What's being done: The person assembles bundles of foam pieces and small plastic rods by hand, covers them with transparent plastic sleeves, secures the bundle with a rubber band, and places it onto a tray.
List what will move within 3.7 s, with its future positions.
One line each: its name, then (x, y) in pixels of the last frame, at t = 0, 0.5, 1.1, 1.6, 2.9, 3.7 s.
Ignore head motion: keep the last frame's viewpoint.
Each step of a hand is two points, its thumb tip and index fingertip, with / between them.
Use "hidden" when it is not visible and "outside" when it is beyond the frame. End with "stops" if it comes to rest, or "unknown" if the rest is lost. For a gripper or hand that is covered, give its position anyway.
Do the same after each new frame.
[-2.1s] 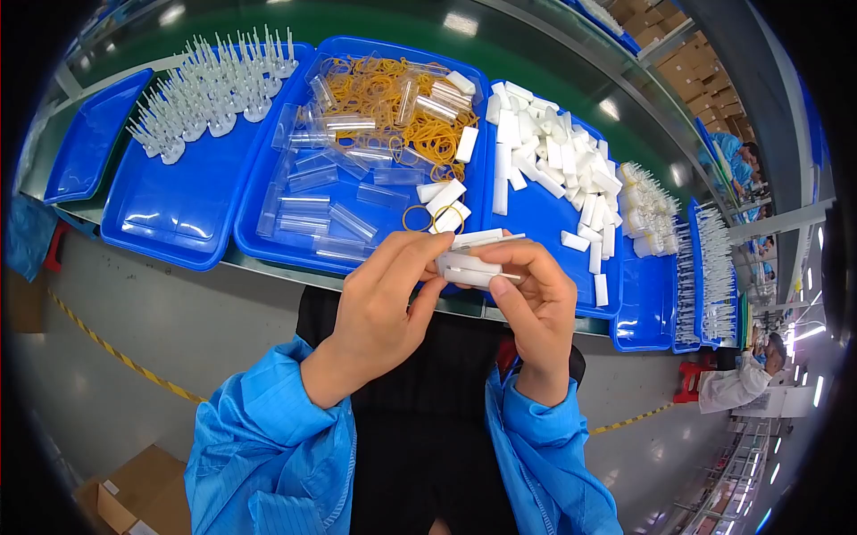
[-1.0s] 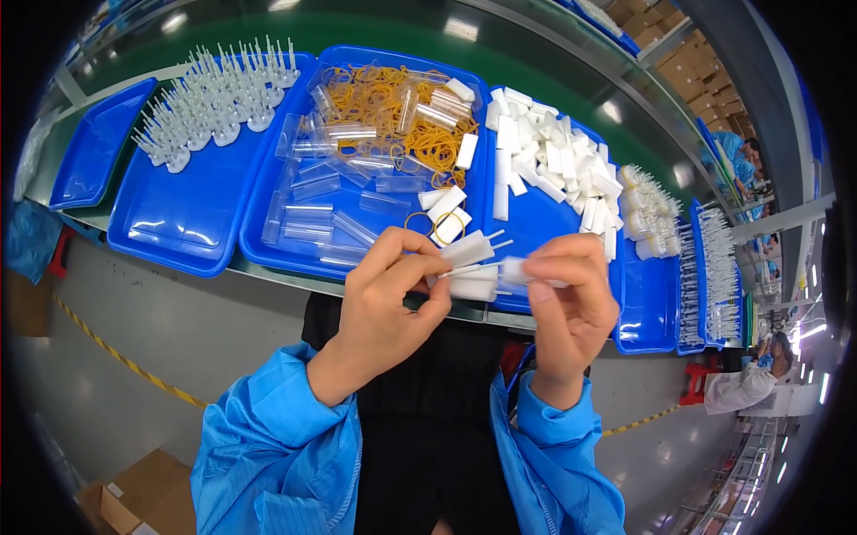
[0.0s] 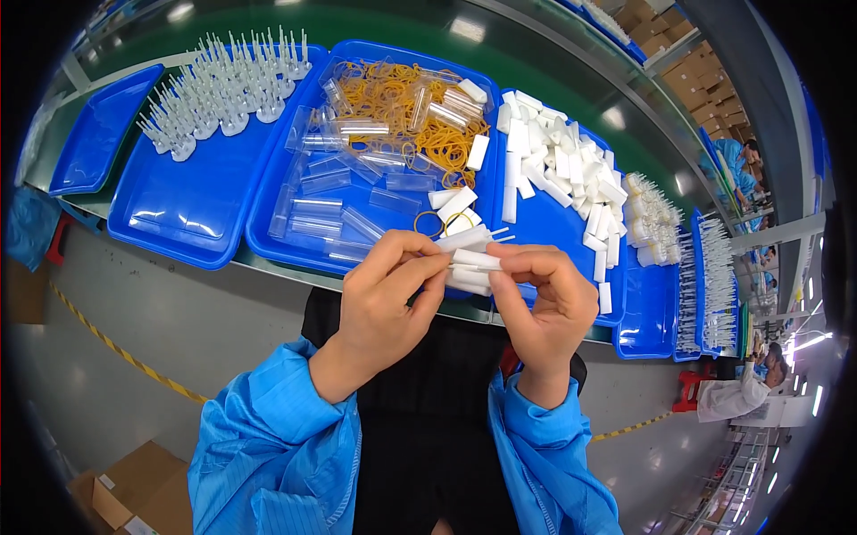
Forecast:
bundle of white foam pieces on plastic rods: (469, 259) (469, 267) (469, 274) (483, 284) (413, 268) (436, 291)
clear plastic sleeve: (522, 290) (523, 285) (508, 291) hidden (510, 239) (480, 332)
left hand: (439, 272)/(445, 254) (433, 287)/(451, 234) (443, 297)/(464, 261) (450, 309)/(462, 271) (409, 297)/(406, 245) (440, 311)/(445, 269)
right hand: (497, 269)/(503, 257) (482, 272)/(503, 250) (473, 291)/(512, 233) (496, 297)/(543, 225) (491, 252)/(496, 218) (491, 327)/(483, 293)

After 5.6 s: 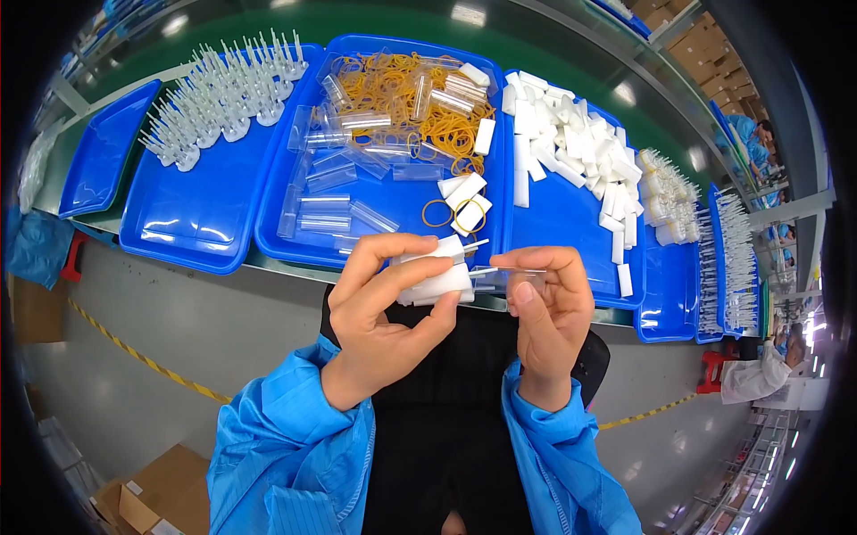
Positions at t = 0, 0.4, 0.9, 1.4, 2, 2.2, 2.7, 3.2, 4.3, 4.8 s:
bundle of white foam pieces on plastic rods: (434, 272) (436, 278) (447, 284) (471, 269) (449, 258) (341, 216) (313, 229) (356, 238) (432, 272) (433, 273)
clear plastic sleeve: (509, 282) (505, 281) (508, 280) (500, 250) (459, 252) hidden hidden hidden hidden hidden
clear plastic sleeve: (375, 215) (375, 215) (375, 215) (375, 215) (375, 215) (379, 212) (387, 203) (462, 214) (528, 280) (515, 287)
left hand: (451, 292)/(446, 261) (452, 293)/(454, 261) (460, 304)/(469, 269) (472, 292)/(454, 230) (452, 278)/(418, 222) (347, 244)/(306, 192) (281, 239)/(280, 202) (350, 267)/(323, 212) (443, 294)/(437, 269) (441, 295)/(437, 272)
right hand: (520, 286)/(525, 259) (515, 286)/(522, 261) (515, 280)/(519, 249) (443, 290)/(527, 217) (424, 289)/(483, 218) (464, 240)/(491, 191) (397, 217)/(408, 208) (450, 232)/(462, 205) (531, 292)/(548, 251) (527, 289)/(535, 252)

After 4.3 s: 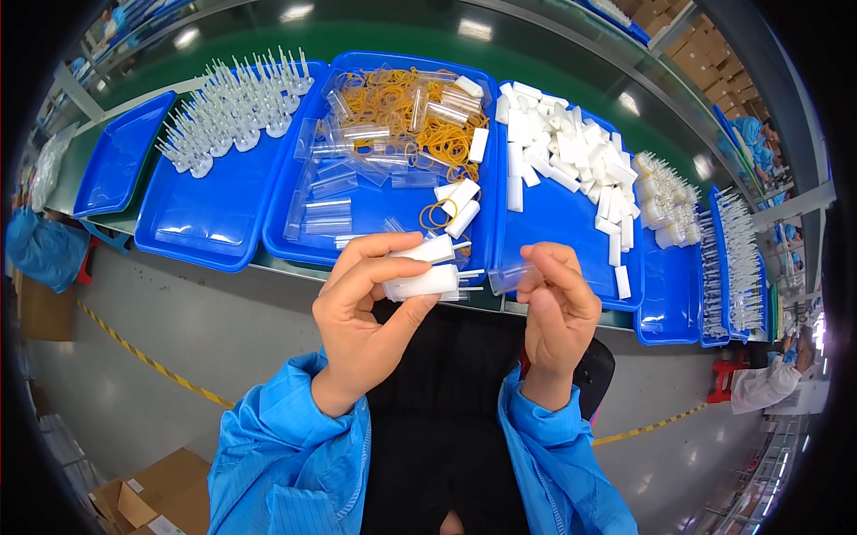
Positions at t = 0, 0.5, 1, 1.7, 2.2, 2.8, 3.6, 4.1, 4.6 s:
bundle of white foam pieces on plastic rods: (423, 269) (425, 271) (428, 270) (428, 273) (432, 272) (462, 262) (339, 216) (319, 233) (411, 253)
clear plastic sleeve: (516, 277) (503, 283) (498, 283) (492, 279) (492, 281) (495, 248) hidden hidden hidden
clear plastic sleeve: (359, 244) (359, 244) (359, 244) (359, 244) (359, 244) (359, 244) (438, 245) (401, 204) (481, 270)
left hand: (434, 290)/(427, 266) (434, 293)/(428, 269) (437, 294)/(433, 270) (438, 295)/(449, 267) (444, 291)/(450, 270) (459, 283)/(430, 229) (345, 244)/(307, 201) (280, 247)/(285, 228) (419, 286)/(409, 276)
right hand: (521, 290)/(536, 249) (516, 286)/(524, 251) (509, 287)/(517, 255) (506, 283)/(516, 260) (499, 284)/(514, 263) (428, 294)/(522, 212) (459, 233)/(467, 197) (417, 224)/(420, 198) (468, 294)/(477, 258)

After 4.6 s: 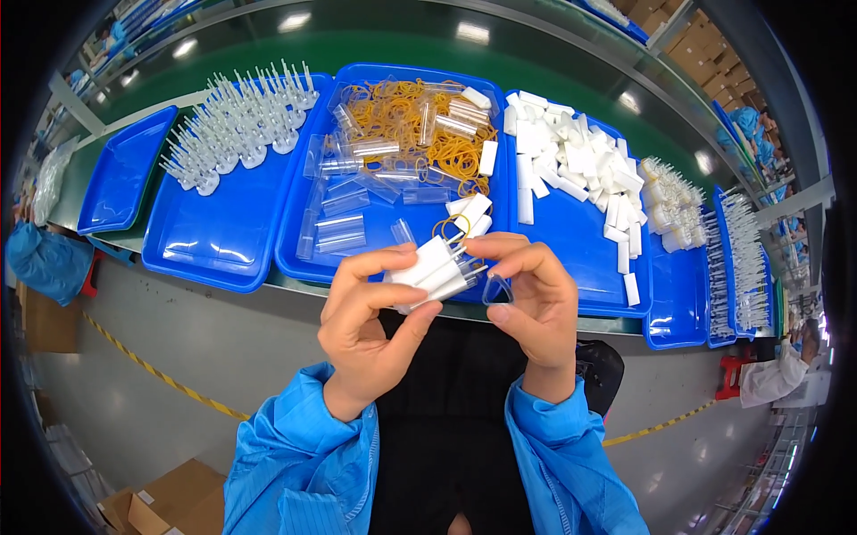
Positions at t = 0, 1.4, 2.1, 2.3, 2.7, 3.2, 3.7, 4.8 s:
bundle of white foam pieces on plastic rods: (428, 273) (437, 284) (452, 281) (464, 275) (472, 280) (452, 269) (449, 268) (438, 280)
clear plastic sleeve: (498, 289) (505, 289) (508, 275) (508, 256) (484, 266) hidden hidden hidden
left hand: (437, 305)/(428, 296) (449, 303)/(445, 276) (462, 309)/(460, 270) (465, 294)/(438, 241) (481, 305)/(429, 272) (464, 294)/(400, 259) (451, 284)/(423, 252) (447, 304)/(436, 267)
right hand: (486, 313)/(494, 277) (513, 302)/(525, 273) (507, 281)/(522, 247) (441, 313)/(529, 229) (443, 303)/(512, 246) (428, 298)/(484, 242) (450, 274)/(480, 254) (492, 341)/(508, 304)

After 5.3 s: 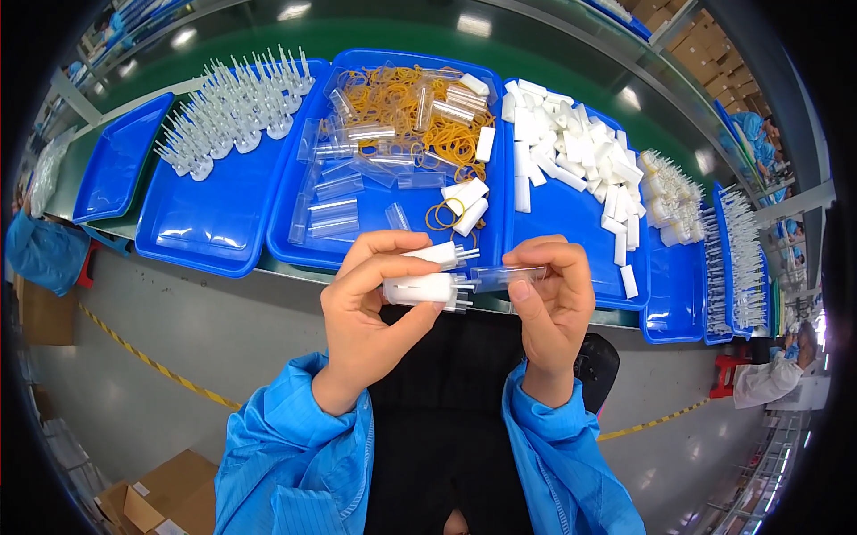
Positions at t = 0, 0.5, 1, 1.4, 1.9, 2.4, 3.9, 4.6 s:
bundle of white foam pieces on plastic rods: (423, 276) (424, 269) (427, 278) (464, 269) (461, 272) (462, 263) (429, 257) (438, 263)
clear plastic sleeve: (508, 278) (495, 282) (493, 282) (495, 249) (497, 250) (471, 260) hidden hidden
clear plastic sleeve: (398, 219) (398, 219) (398, 219) (398, 219) (398, 219) (398, 219) (493, 262) (525, 261)
left hand: (442, 298)/(438, 267) (442, 293)/(438, 263) (442, 296)/(449, 275) (458, 283)/(450, 233) (460, 293)/(431, 228) (466, 290)/(420, 226) (436, 289)/(425, 238) (438, 281)/(435, 246)
right hand: (507, 283)/(516, 254) (490, 296)/(507, 270) (492, 289)/(507, 262) (419, 296)/(521, 214) (432, 301)/(522, 220) (428, 290)/(490, 233) (503, 276)/(486, 236) (510, 281)/(504, 239)

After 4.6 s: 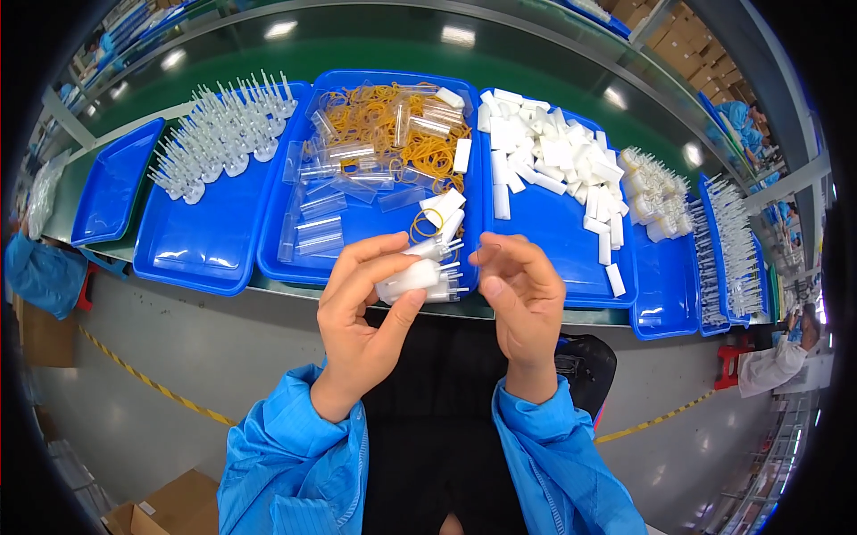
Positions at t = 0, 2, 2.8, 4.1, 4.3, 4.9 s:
bundle of white foam pieces on plastic rods: (418, 273) (426, 282) (453, 269) (457, 316) (452, 316) (450, 312)
clear plastic sleeve: (498, 265) (484, 282) (467, 259) hidden hidden hidden
left hand: (419, 290)/(414, 256) (435, 303)/(439, 275) (456, 295)/(418, 245) (450, 342)/(419, 248) (448, 340)/(417, 249) (447, 335)/(419, 244)
right hand: (487, 286)/(480, 246) (485, 284)/(494, 264) (433, 301)/(487, 234) (481, 313)/(530, 298) (475, 316)/(505, 315) (473, 311)/(499, 322)

